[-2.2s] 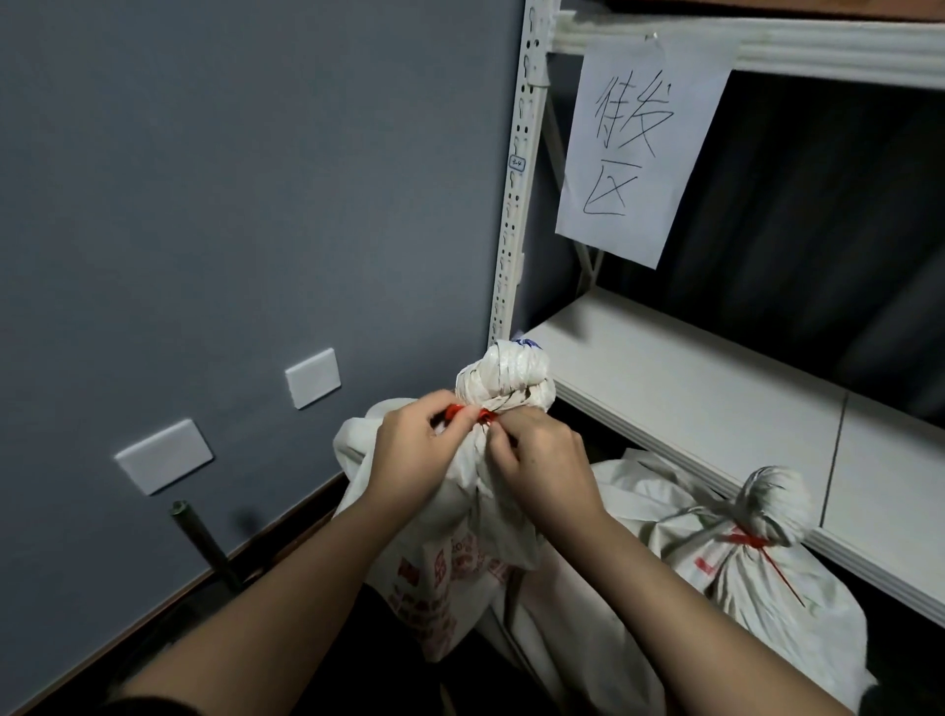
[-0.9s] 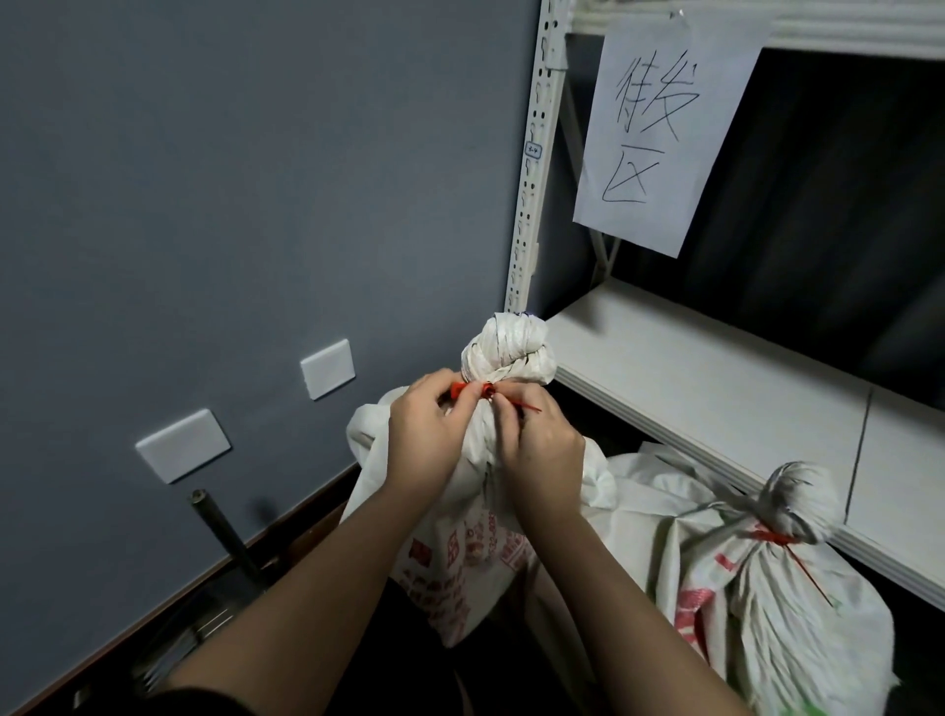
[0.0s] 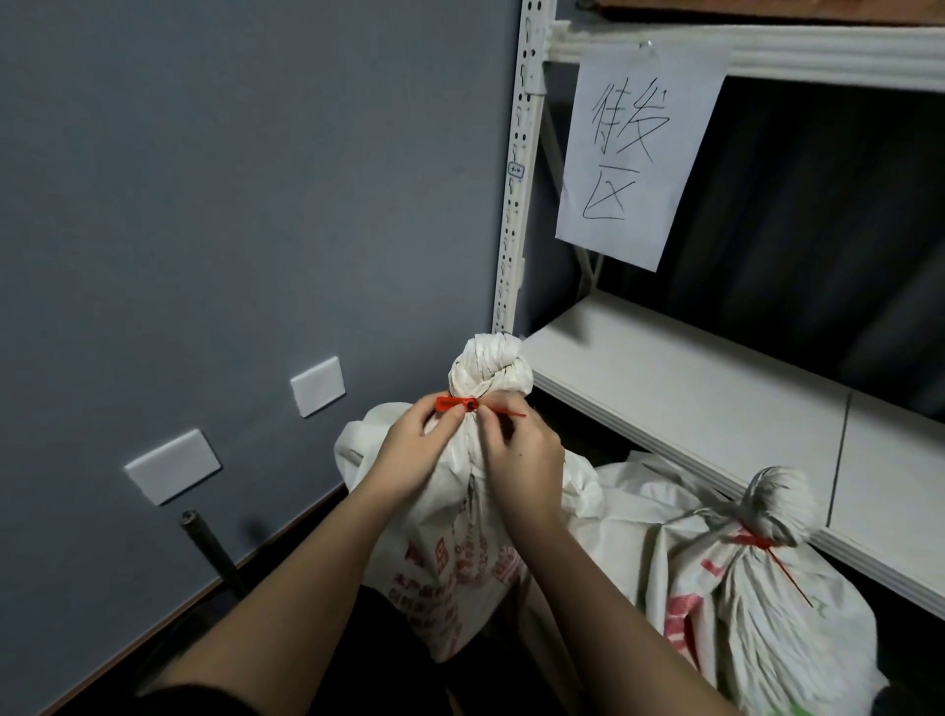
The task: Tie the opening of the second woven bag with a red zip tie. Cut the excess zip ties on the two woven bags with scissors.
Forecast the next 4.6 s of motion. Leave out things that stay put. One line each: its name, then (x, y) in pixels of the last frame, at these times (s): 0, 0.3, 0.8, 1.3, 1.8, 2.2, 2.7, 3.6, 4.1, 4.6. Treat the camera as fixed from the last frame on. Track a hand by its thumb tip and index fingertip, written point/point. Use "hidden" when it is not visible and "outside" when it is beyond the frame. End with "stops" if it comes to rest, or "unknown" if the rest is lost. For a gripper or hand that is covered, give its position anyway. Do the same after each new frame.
white woven bag with red text: (450, 531) (447, 525) (448, 528) (421, 521) (436, 519) (428, 517) (465, 495) stops
red zip tie: (467, 404) (465, 402) (462, 398) (435, 416) (421, 417) (442, 444) (488, 479) stops
left hand: (461, 408)/(468, 399) (456, 399)/(465, 393) (451, 393)/(469, 394) (433, 415)/(439, 406) (420, 422)/(413, 427) (427, 446)/(425, 454) (504, 395)/(502, 404) outside outside outside
right hand: (485, 408)/(480, 408) (485, 407)/(481, 402) (484, 403)/(478, 399) (455, 443)/(441, 429) (458, 436)/(435, 421) (458, 464)/(448, 452) (576, 464)/(566, 472) outside outside outside

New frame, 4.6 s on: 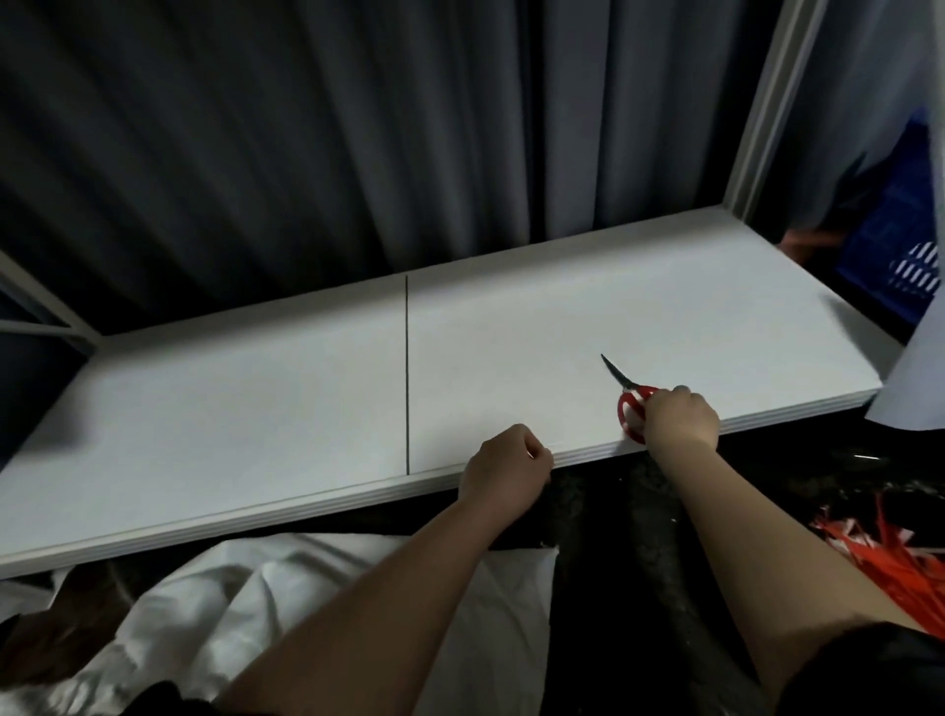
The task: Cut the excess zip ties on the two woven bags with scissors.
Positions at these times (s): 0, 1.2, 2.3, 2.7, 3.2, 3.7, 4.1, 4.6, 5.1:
white woven bag with red and green print: (295, 620) outside outside outside outside outside outside outside outside
red-handled scissors: (632, 399) outside outside outside outside outside outside outside outside
left hand: (543, 450)/(544, 461) outside outside outside outside outside outside outside outside
right hand: (647, 407)/(665, 404) outside outside outside outside outside outside unknown

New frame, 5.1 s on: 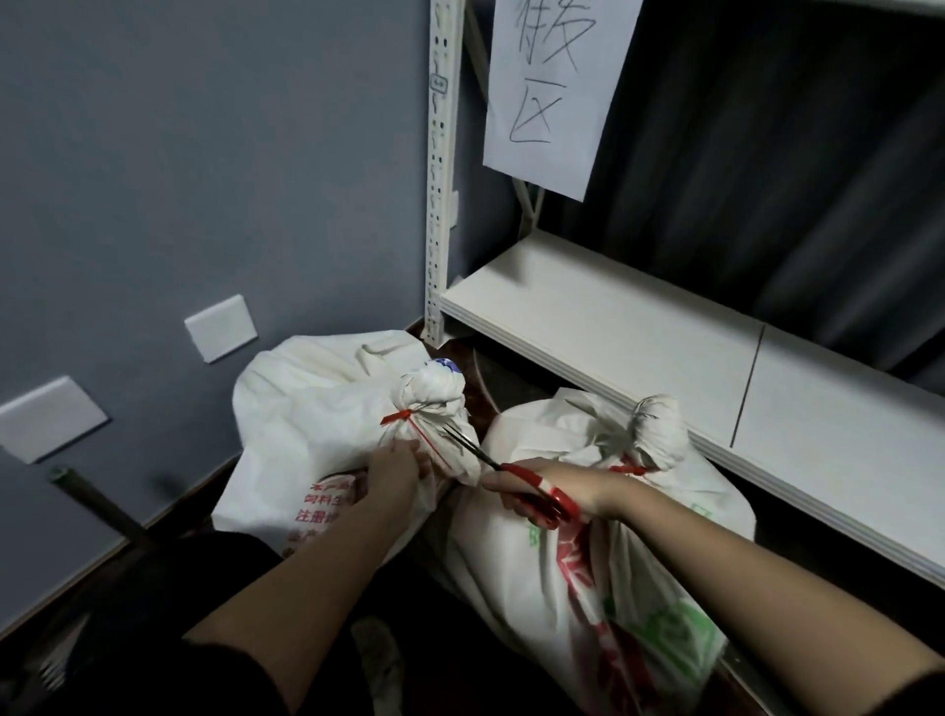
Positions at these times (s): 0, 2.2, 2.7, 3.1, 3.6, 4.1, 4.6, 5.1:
white woven bag with red text: (332, 443) (309, 454) (303, 449) (322, 437) stops
red-handled scissors: (517, 478) hidden (442, 384) (490, 386) (726, 391) outside outside outside
red zip tie: (402, 416) (351, 398) (359, 390) (380, 418) stops
left hand: (405, 444)/(424, 446) (364, 406)/(380, 427) (365, 413)/(363, 432) (429, 411)/(431, 431) (688, 386)/(695, 420) outside outside outside

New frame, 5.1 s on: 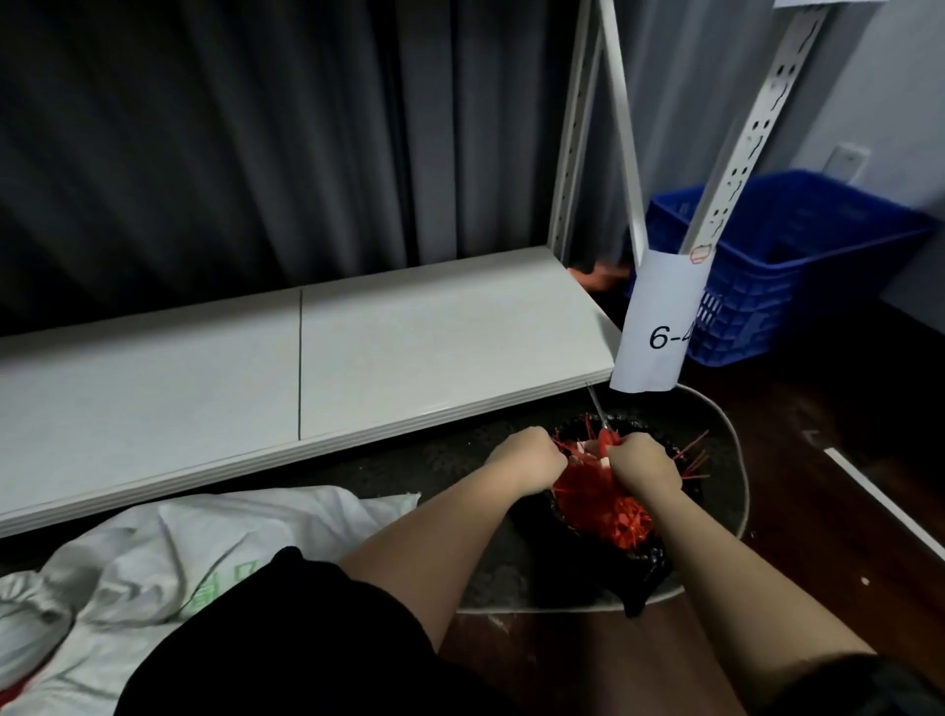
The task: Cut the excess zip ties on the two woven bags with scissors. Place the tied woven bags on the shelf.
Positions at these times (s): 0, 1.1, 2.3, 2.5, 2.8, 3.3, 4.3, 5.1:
white woven bag with red and green print: (170, 576) (170, 576) (170, 576) (170, 576) (170, 576) (170, 576) (276, 620) (186, 506)
red-handled scissors: (605, 433) (470, 367) (472, 372) stops
left hand: (554, 457)/(551, 474) (449, 388)/(453, 386) (428, 392)/(433, 397) (406, 371)/(411, 375) (301, 344)/(308, 349) outside outside outside
right hand: (592, 432)/(610, 458) (469, 370)/(484, 371) (473, 371)/(481, 368) (461, 368)/(456, 369) (375, 368)/(374, 378) (15, 631)/(54, 566) outside unknown

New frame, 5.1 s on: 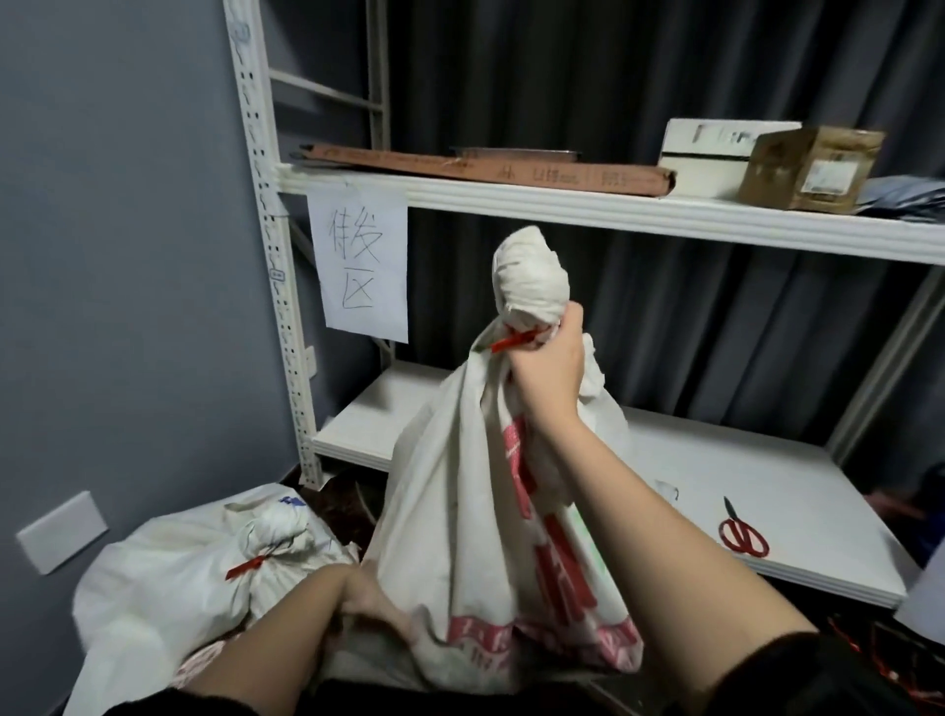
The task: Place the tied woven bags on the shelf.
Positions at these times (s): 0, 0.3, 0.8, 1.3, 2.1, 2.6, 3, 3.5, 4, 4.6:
white woven bag with red text: (192, 590) (192, 590) (192, 590) (192, 590) (192, 590) (192, 590) (192, 590) (192, 590) (192, 590) (212, 628)
white woven bag with red and green print: (495, 509) (482, 470) (448, 390) (446, 383) (451, 391) (445, 389) (419, 388) (420, 384) (398, 391) (398, 391)
red zip tie: (515, 341) (489, 289) (465, 266) (457, 298) (454, 316) (421, 303) stops
left hand: (421, 630)/(378, 569) (433, 544)/(387, 536) (418, 440)/(415, 431) (431, 397)/(427, 391) (442, 395)/(437, 355) (432, 392)/(427, 357) (399, 416)/(414, 383) (413, 410)/(412, 390) (318, 429)/(304, 437) (149, 655)/(140, 551)
right hand: (500, 330)/(538, 319) (473, 285)/(496, 266) (453, 265)/(463, 234) (451, 292)/(450, 272) (443, 330)/(470, 312) (440, 371)/(462, 359) (433, 372)/(451, 353) (442, 383)/(452, 371) (354, 466)/(352, 472) (235, 571)/(255, 554)

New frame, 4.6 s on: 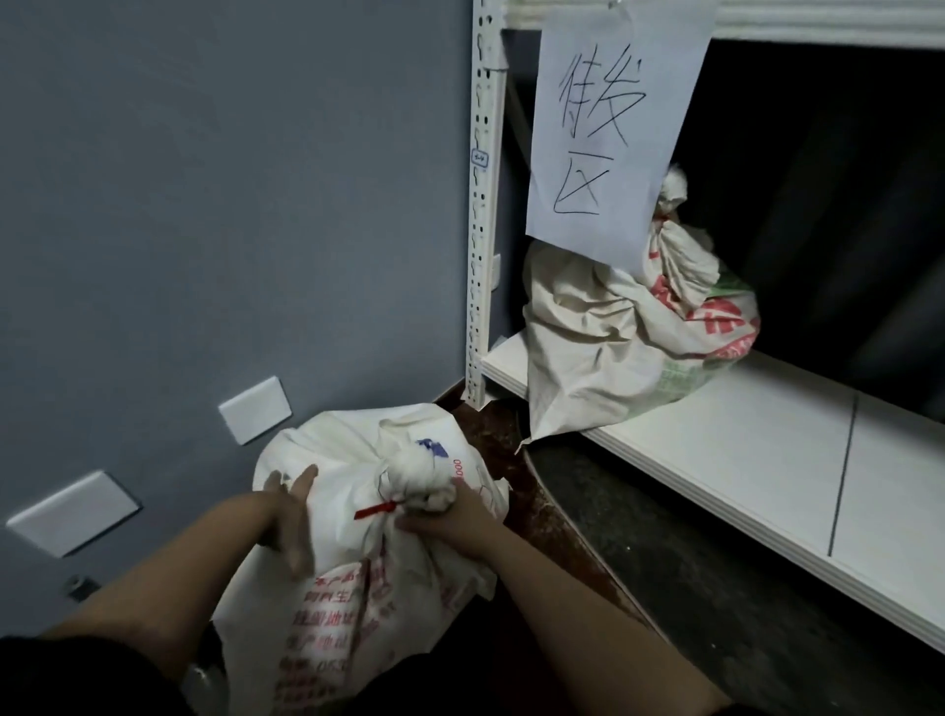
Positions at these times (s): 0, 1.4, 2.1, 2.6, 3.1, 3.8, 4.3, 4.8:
white woven bag with red text: (362, 554) (545, 476) (786, 389) (804, 360) (853, 404) (809, 400) (784, 390) (798, 381)
red zip tie: (376, 509) (853, 207) outside outside outside (842, 259) (832, 264) (859, 216)
left hand: (301, 578)/(308, 457) (728, 288)/(710, 282) (774, 510)/(692, 469) (764, 406)/(783, 415) (781, 383)/(767, 381) (824, 434)/(756, 410) (796, 396)/(712, 360) (803, 371)/(805, 323)
right hand: (387, 525)/(410, 499) (670, 315)/(774, 286) outside (929, 238)/outside (944, 273)/outside (858, 293)/(849, 290) (836, 298)/(841, 294) (832, 282)/(855, 235)

